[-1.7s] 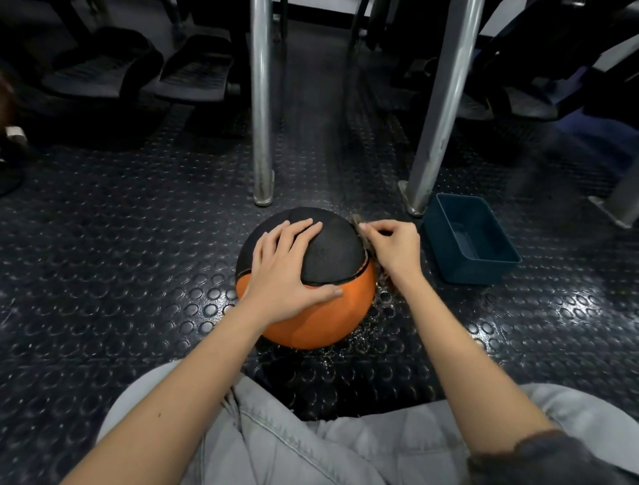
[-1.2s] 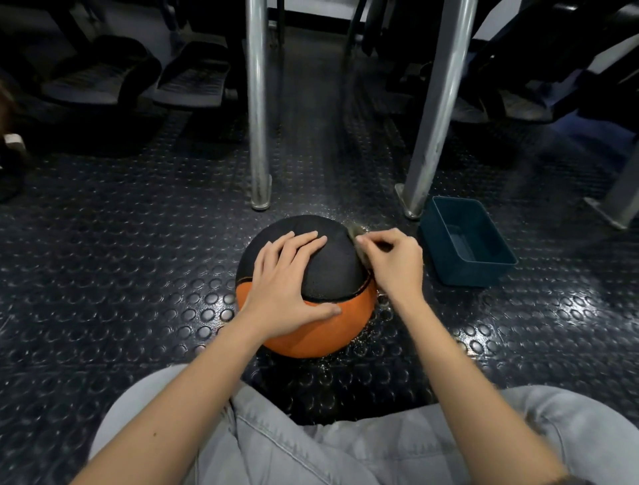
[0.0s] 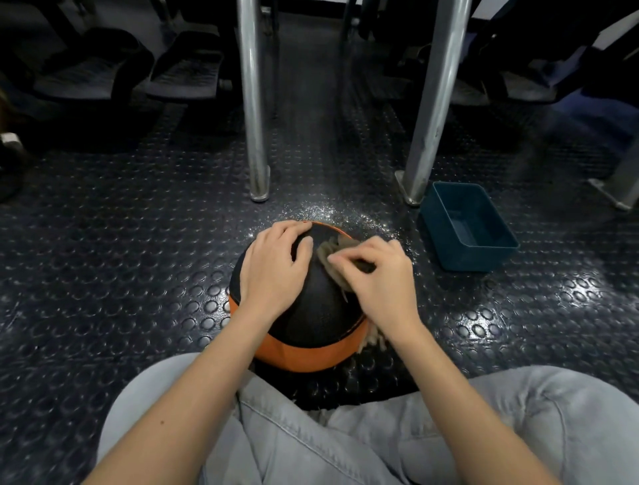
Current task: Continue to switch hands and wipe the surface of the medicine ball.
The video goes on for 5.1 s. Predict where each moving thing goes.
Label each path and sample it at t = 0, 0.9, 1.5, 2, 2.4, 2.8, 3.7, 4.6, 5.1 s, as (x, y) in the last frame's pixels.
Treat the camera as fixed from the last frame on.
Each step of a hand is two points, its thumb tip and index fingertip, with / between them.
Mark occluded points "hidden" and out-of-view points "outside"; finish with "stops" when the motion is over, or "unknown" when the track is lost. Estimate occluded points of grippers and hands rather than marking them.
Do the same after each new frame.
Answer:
orange and black medicine ball: (303, 296) (306, 294) (295, 282) (296, 281) (295, 282) (293, 282) (296, 268) stops
olive-brown cleaning cloth: (341, 265) (343, 268) (363, 280) (336, 287) (338, 257) (340, 243) (335, 237) (325, 250) (331, 249)
left hand: (306, 233)/(308, 219) (313, 227)/(319, 215) (319, 219)/(319, 213) (319, 213)/(324, 215) (322, 214)/(327, 214) (321, 213)/(325, 212) (324, 277)/(311, 207) (316, 275)/(307, 203) (312, 243)/(300, 199)
right hand: (330, 252)/(330, 253) (328, 260)/(329, 262) (357, 272)/(358, 270) (327, 283)/(325, 282) (329, 249)/(330, 248) (332, 237)/(331, 239) (326, 228)/(326, 229) (315, 247)/(317, 250) (322, 243)/(323, 245)

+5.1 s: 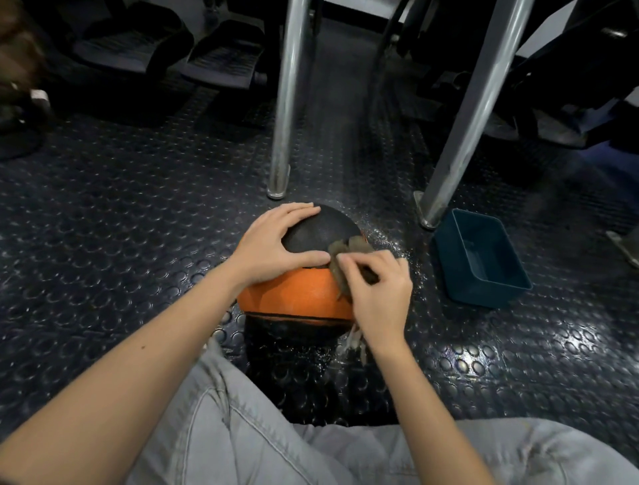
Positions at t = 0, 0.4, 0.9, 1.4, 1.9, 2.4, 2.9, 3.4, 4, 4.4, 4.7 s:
orange and black medicine ball: (306, 273) (305, 273) (307, 271) (309, 273) (315, 267) (314, 268) (318, 268) (319, 265) (313, 265) stops
olive-brown cleaning cloth: (347, 261) (368, 267) (369, 249) (379, 265) (347, 242) (355, 253) (376, 250) (381, 246) (358, 276) (362, 275) (376, 259)
left hand: (330, 252)/(323, 205) (316, 242)/(320, 205) (337, 271)/(333, 217) (335, 284)/(333, 216) (353, 276)/(337, 204) (347, 285)/(329, 207) (352, 292)/(339, 209) (356, 287)/(340, 205) (337, 288)/(323, 204) (334, 287)/(320, 205) (341, 285)/(322, 203)
right hand: (339, 254)/(339, 255) (367, 256)/(366, 256) (369, 232)/(368, 234) (376, 240)/(374, 239) (339, 239)/(336, 241) (353, 247)/(352, 245) (375, 237)/(372, 236) (382, 230)/(380, 228) (354, 274)/(354, 270) (360, 268)/(359, 264) (373, 249)/(370, 248)

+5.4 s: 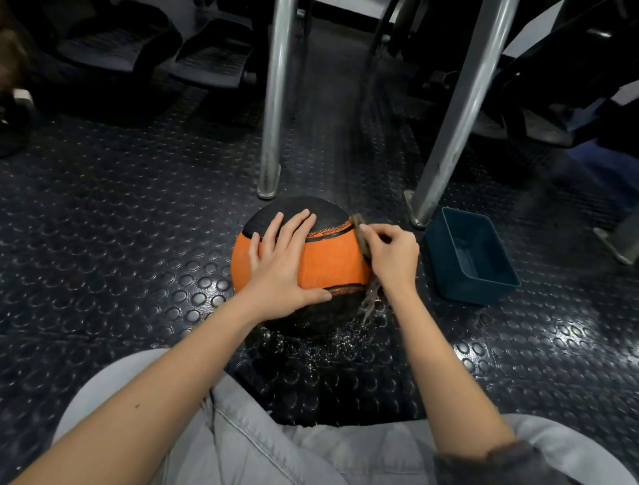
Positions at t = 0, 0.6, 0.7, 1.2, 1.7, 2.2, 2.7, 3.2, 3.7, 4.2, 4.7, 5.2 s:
orange and black medicine ball: (302, 266) (301, 267) (298, 264) (296, 263) (314, 260) (308, 259) (307, 258) (306, 259) (309, 265) (315, 283) (318, 290) (304, 274)
olive-brown cleaning cloth: (362, 240) (369, 248) (354, 252) (340, 249) (378, 237) (363, 253) (366, 262) (383, 277) (376, 240) (384, 273) (398, 290) (400, 280)
left hand: (335, 293)/(315, 209) (333, 296)/(313, 211) (332, 294)/(313, 210) (333, 285)/(307, 204) (338, 296)/(343, 216) (335, 286)/(332, 212) (332, 287)/(328, 213) (325, 285)/(322, 212) (334, 265)/(331, 232) (311, 237)/(301, 215) (300, 243)/(307, 219) (298, 227)/(300, 209)
right hand: (362, 220)/(361, 223) (370, 231)/(367, 231) (355, 239)/(352, 238) (337, 240)/(335, 239) (382, 226)/(377, 223) (361, 250)/(361, 243) (365, 260)/(366, 250) (397, 267)/(398, 259) (388, 229)/(387, 219) (386, 265)/(381, 257) (415, 259)/(410, 255) (424, 253)/(417, 249)

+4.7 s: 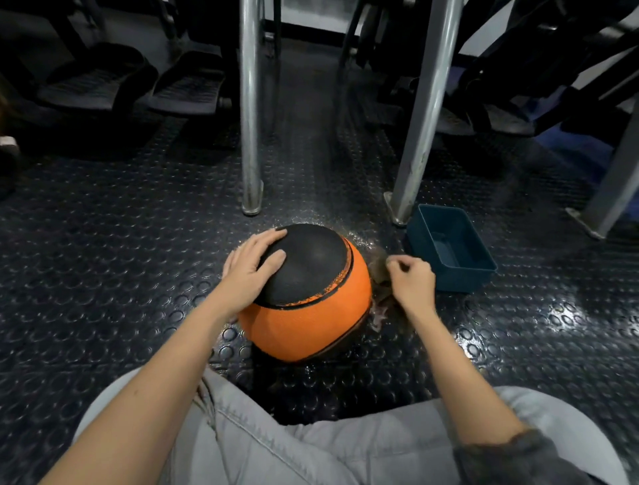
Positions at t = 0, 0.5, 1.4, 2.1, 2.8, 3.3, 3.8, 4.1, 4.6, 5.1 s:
orange and black medicine ball: (304, 292) (290, 280) (275, 282) (334, 278) (325, 282) stops
olive-brown cleaning cloth: (381, 285) (382, 275) (351, 295) (405, 291) (383, 231) (379, 252) (400, 248) (399, 273) (392, 240) (372, 253)
left hand: (281, 250)/(287, 229) (278, 236)/(280, 220) (222, 232)/(210, 252) (291, 235)/(305, 251) (329, 238)/(332, 224) (329, 234)/(333, 220) (331, 238)/(334, 221) (329, 239)/(333, 220) (331, 238)/(335, 219) (332, 244)/(338, 225)
right hand: (393, 255)/(389, 252) (400, 248)/(394, 245) (339, 255)/(334, 261) (393, 244)/(390, 254) (382, 215)/(381, 200) (379, 248)/(372, 236) (408, 230)/(407, 223) (405, 247)/(401, 244) (402, 216)/(394, 218) (375, 244)/(367, 238)

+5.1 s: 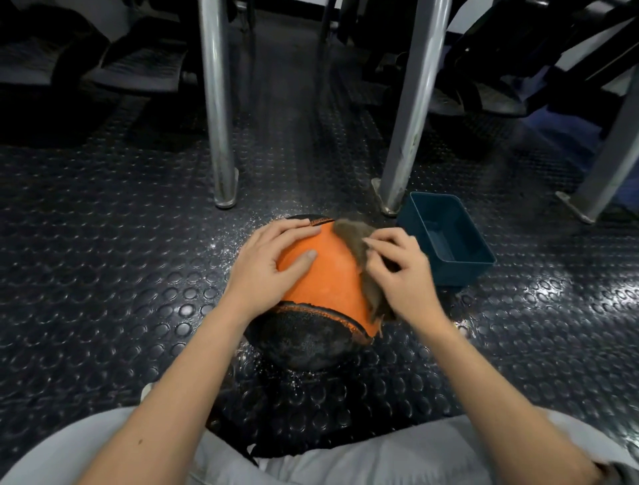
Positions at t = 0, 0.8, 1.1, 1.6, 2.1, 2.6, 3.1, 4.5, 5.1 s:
olive-brown cleaning cloth: (363, 255) (360, 228) (379, 249) (343, 228) (337, 242) (338, 247) (366, 252) (385, 269) (354, 258)
left hand: (316, 249)/(323, 224) (312, 251)/(315, 221) (314, 248)/(317, 218) (311, 248)/(312, 219) (326, 304)/(321, 222) (329, 302)/(320, 222) (335, 296)/(318, 216) (326, 294)/(318, 220) (317, 287)/(308, 218)
right hand: (367, 245)/(356, 237) (377, 245)/(356, 224) (389, 243)/(371, 223) (362, 251)/(335, 233) (346, 250)/(330, 241) (346, 260)/(329, 255) (369, 238)/(354, 234) (384, 253)/(374, 244) (356, 261)/(345, 252)

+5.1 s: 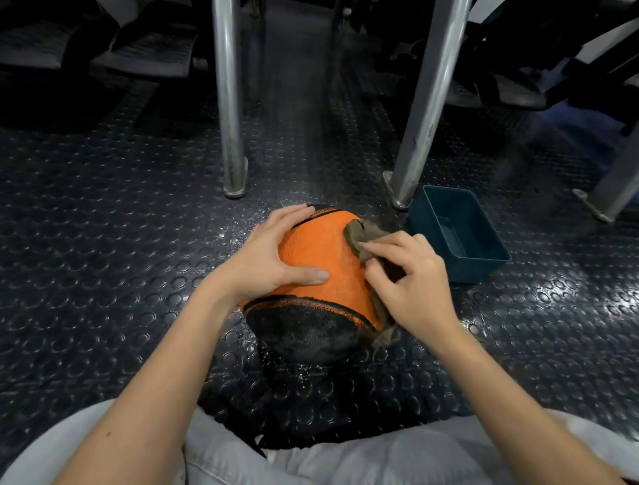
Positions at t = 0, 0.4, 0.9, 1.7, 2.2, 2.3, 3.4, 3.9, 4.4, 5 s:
olive-brown cleaning cloth: (368, 250) (366, 251) (361, 250) (348, 241) (348, 246) (371, 244) (382, 250) (367, 248) (359, 250) (389, 256)
left hand: (330, 278)/(321, 207) (327, 284)/(320, 208) (343, 300)/(330, 214) (348, 310)/(341, 216) (347, 295)/(328, 210) (354, 295)/(327, 209) (344, 294)/(342, 215) (355, 277)/(335, 207) (344, 271)/(325, 204) (346, 270)/(326, 204)
right hand: (371, 253)/(359, 244) (365, 256)/(354, 248) (363, 253)/(350, 247) (351, 254)/(335, 250) (348, 260)/(335, 254) (375, 239)/(361, 234) (379, 243)/(370, 234) (367, 257)/(356, 245) (360, 261)/(349, 249) (390, 253)/(383, 242)

